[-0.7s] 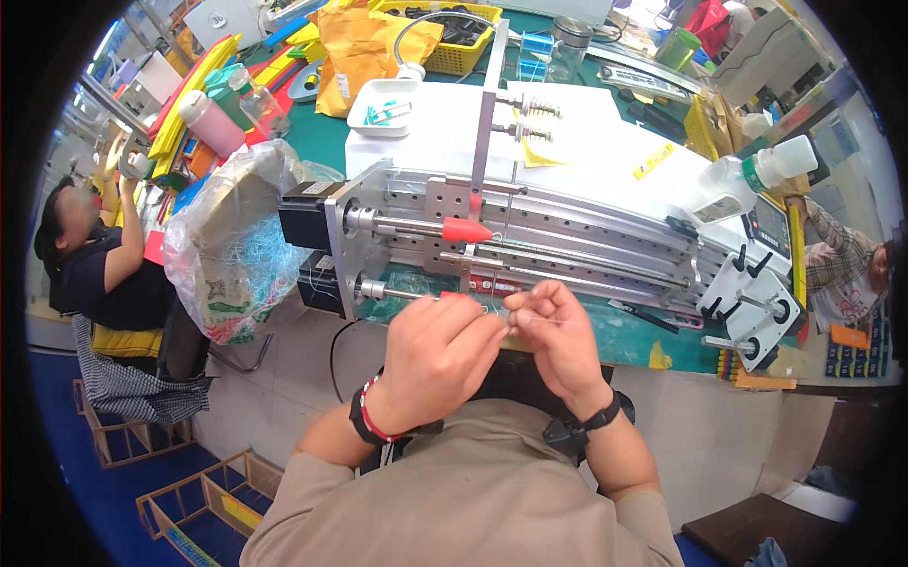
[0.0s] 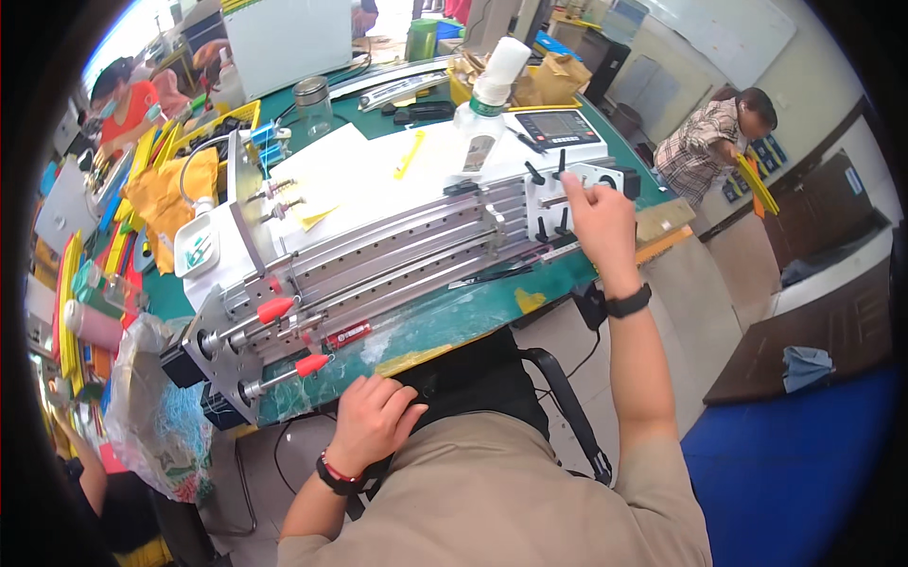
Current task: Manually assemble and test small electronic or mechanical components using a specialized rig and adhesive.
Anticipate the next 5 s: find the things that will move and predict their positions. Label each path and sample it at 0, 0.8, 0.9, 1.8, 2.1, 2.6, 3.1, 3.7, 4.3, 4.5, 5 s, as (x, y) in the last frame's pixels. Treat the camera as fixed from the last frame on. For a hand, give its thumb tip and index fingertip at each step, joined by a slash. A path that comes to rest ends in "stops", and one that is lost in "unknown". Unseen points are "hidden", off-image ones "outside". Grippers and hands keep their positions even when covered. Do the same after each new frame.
thin string: (443, 295) (434, 302) (433, 302) (519, 362) (623, 288) (681, 240) hidden hidden hidden hidden hidden
thin string: hidden hidden hidden hidden hidden hidden (657, 255) (630, 296) (584, 357) (548, 354) (558, 299)
left hand: (418, 406)/(411, 398) (431, 406)/(420, 401) (432, 408)/(421, 402) (511, 374)/(507, 362) (604, 341)/(609, 323) (571, 313)/(587, 261) (571, 318)/(587, 264) (575, 323)/(591, 269) (585, 364)/(589, 351) (542, 357)/(544, 352) (550, 300)/(549, 300)
right hand: (574, 178)/(585, 210) (558, 208)/(550, 211) (558, 209)/(550, 212) (513, 376)/(517, 366) (628, 332)/(633, 329) (679, 241)/(678, 245) (661, 260)/(666, 258) (654, 280)/(655, 278) (586, 364)/(587, 363) (554, 359)/(555, 354) (565, 297)/(568, 298)

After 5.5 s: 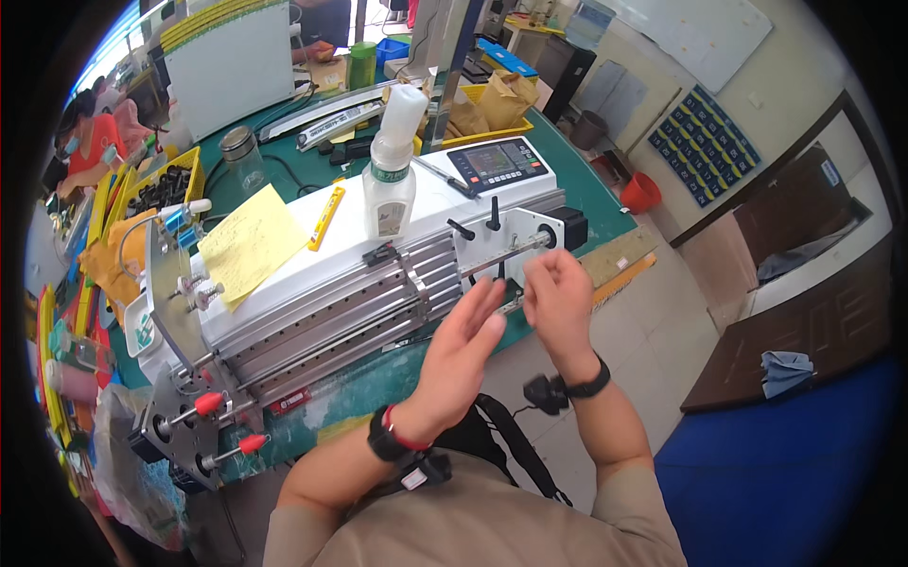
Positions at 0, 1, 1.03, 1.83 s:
thin string: (519, 286) (351, 344) (354, 341) (243, 388)
left hand: (501, 318)/(496, 279) (301, 444)/(313, 446) (300, 444)/(311, 447) (237, 397)/(214, 384)
right hand: (527, 267)/(529, 278) (489, 279)/(484, 289) (488, 278)/(482, 288) (260, 373)/(259, 359)

